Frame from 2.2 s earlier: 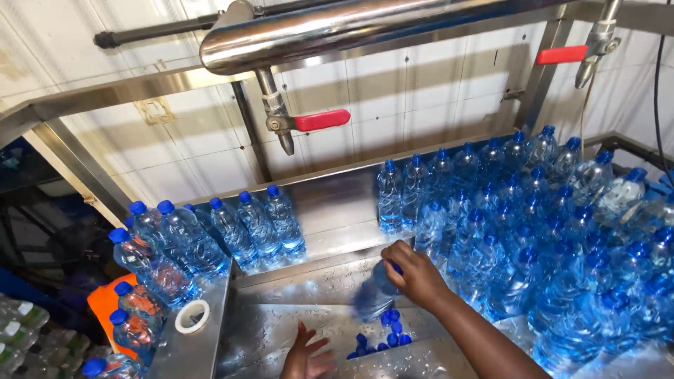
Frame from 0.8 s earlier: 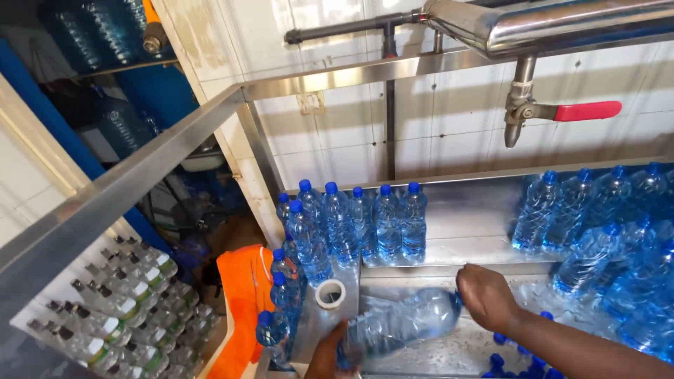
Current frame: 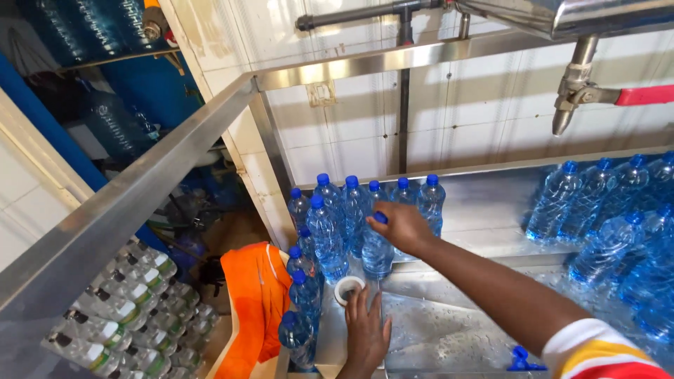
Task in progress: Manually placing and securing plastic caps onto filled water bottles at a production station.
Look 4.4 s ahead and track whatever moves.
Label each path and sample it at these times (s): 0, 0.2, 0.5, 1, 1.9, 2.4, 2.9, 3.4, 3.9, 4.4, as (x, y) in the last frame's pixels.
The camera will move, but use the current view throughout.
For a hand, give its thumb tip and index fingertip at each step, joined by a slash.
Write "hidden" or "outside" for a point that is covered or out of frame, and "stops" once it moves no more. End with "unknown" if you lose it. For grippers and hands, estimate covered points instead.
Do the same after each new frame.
clear blue water bottle: (378, 247) (373, 236) (361, 237) stops
clear blue water bottle: hidden hidden hidden hidden hidden (669, 293) (655, 310) (489, 326) (438, 333) (412, 342)
left hand: (390, 315)/(380, 292) (379, 313)/(370, 299) (375, 312)/(368, 300) (372, 317)/(364, 305) (422, 325)/(412, 315) (498, 339)/(493, 329) (454, 328)/(466, 330) (403, 331)/(400, 330) (366, 335)/(371, 336) outside/(371, 355)
right hand: (369, 219)/(377, 221) (364, 209)/(372, 200) (367, 271)/(382, 242) (408, 288)/(409, 268) (627, 328)/(639, 331) (671, 264)/(660, 255) (623, 283)/(624, 283) (533, 289)/(515, 275) (478, 282)/(473, 288) (448, 287)/(463, 308)

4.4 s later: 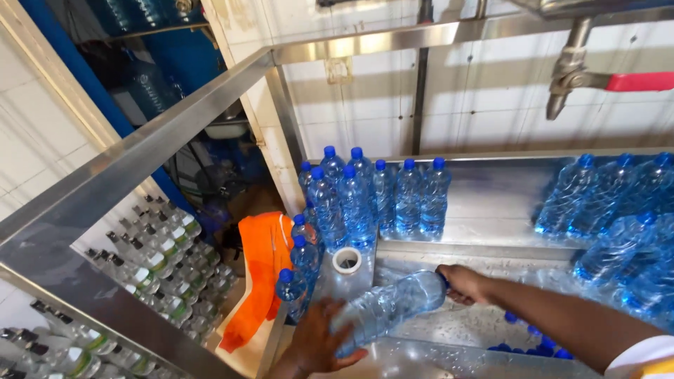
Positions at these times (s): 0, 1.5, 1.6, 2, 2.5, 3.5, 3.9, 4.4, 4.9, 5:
clear blue water bottle: (388, 307) (314, 251) stops
clear blue water bottle: hidden (595, 262) (595, 262) (589, 262) (582, 256) (444, 315) (419, 307) (383, 280) (343, 267) (339, 264)
right hand: (438, 268)/(448, 289) (474, 372)/(475, 366) (482, 370)/(477, 367) (596, 242)/(609, 243) (578, 234)/(574, 228) (508, 287)/(494, 279) (486, 285)/(478, 278) (420, 219)/(441, 245) (367, 240)/(390, 245) (410, 259)/(430, 263)

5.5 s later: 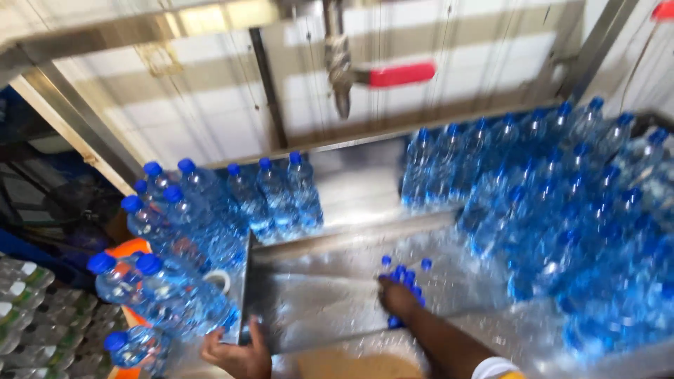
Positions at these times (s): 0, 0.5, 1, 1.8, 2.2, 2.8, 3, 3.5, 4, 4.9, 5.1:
clear blue water bottle: (417, 168) (415, 174) (418, 171) (342, 305) (323, 328) (270, 331) (253, 356) (173, 323) (150, 340) (144, 335) (144, 335)
left hand: (254, 317)/(221, 328) (298, 319)/(282, 311) (301, 328)/(283, 322) (305, 311)/(288, 295) (266, 325)/(282, 330) (220, 339)/(227, 331) outside/(227, 365) (231, 328)/(174, 332) (217, 346)/(150, 359) (257, 332)/(229, 343) (254, 345)/(226, 353)
right hand: (383, 292)/(378, 283) (408, 153)/(414, 148) (397, 149)/(406, 145) (386, 245)/(372, 260) (382, 263)/(378, 261) (346, 251)/(355, 272) (326, 262)/(341, 289) (196, 292)/(223, 292) (398, 297)/(402, 283) (430, 131)/(431, 126) (432, 141)/(432, 142)

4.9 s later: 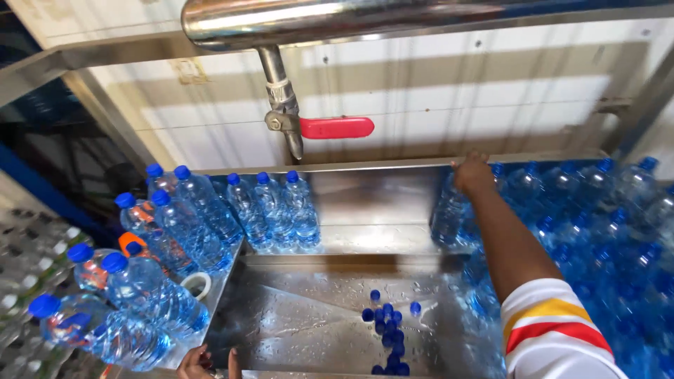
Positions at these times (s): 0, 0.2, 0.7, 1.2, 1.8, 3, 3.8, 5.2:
clear blue water bottle: (451, 211) (450, 209) (391, 251) (286, 340) (249, 352) (136, 361) (126, 349) (126, 349)
left hand: (233, 342)/(205, 346) (228, 354)/(201, 355) (266, 334)/(267, 327) (244, 348)/(245, 339) (223, 356)/(229, 349) (240, 353)/(191, 345) (220, 372)/(171, 371) (364, 350)/(374, 362)
right hand: (454, 167)/(457, 161) (456, 177)/(456, 178) (391, 227)/(389, 219) (357, 279)/(348, 270) (328, 282)/(329, 281) (133, 316)/(169, 307) (390, 326)/(391, 313) (496, 372)/(512, 375)

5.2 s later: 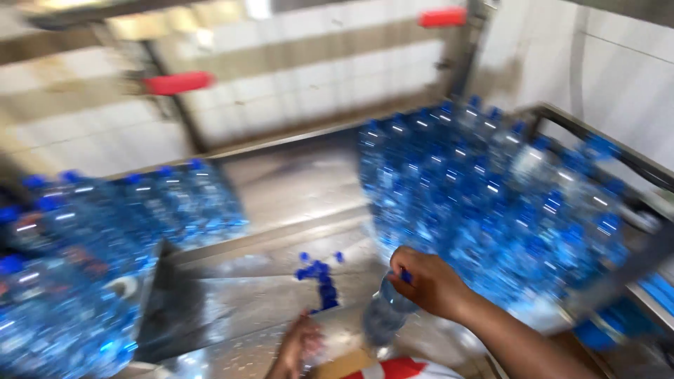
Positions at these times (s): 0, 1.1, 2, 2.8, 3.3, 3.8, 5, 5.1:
clear blue water bottle: (388, 311) (237, 338) outside outside outside stops
clear blue water bottle: hidden hidden hidden hidden hidden (422, 255) (285, 310) (267, 312)
left hand: (301, 312)/(314, 321) (198, 346)/(196, 340) outside outside unknown
right hand: (392, 281)/(402, 279) (311, 263)/(305, 281) outside (337, 294)/(337, 296) (339, 300)/(348, 287) (418, 221)/(425, 223) (328, 246)/(315, 245) (314, 246)/(308, 262)

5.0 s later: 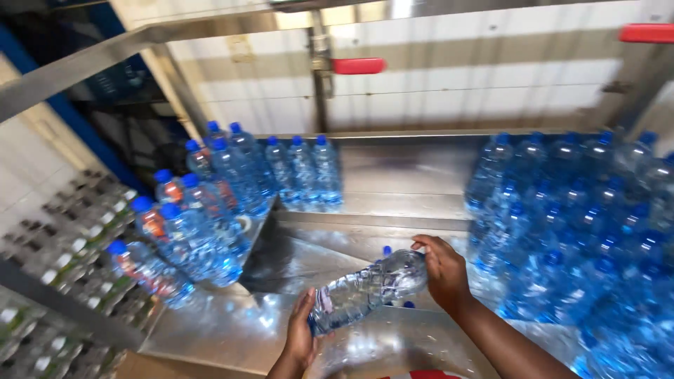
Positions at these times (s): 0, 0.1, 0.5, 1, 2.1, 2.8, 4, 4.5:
clear blue water bottle: (369, 292) (347, 287) (285, 304) (240, 309) (147, 309) hidden hidden (135, 306)
clear blue water bottle: hidden hidden hidden hidden hidden hidden (573, 359) (391, 294)
left hand: (312, 292)/(316, 289) (311, 296)/(300, 283) (253, 304)/(260, 309) (239, 334)/(230, 320) (188, 290)/(157, 292) (300, 307)/(284, 304) (383, 299)/(378, 297) (339, 292)/(348, 291)
right hand: (428, 246)/(413, 241) (411, 242)/(400, 256) (356, 259)/(357, 273) (333, 264)/(340, 283) (390, 290)/(398, 298) (402, 313)/(404, 306) (577, 339)/(571, 326) (450, 268)/(435, 253)

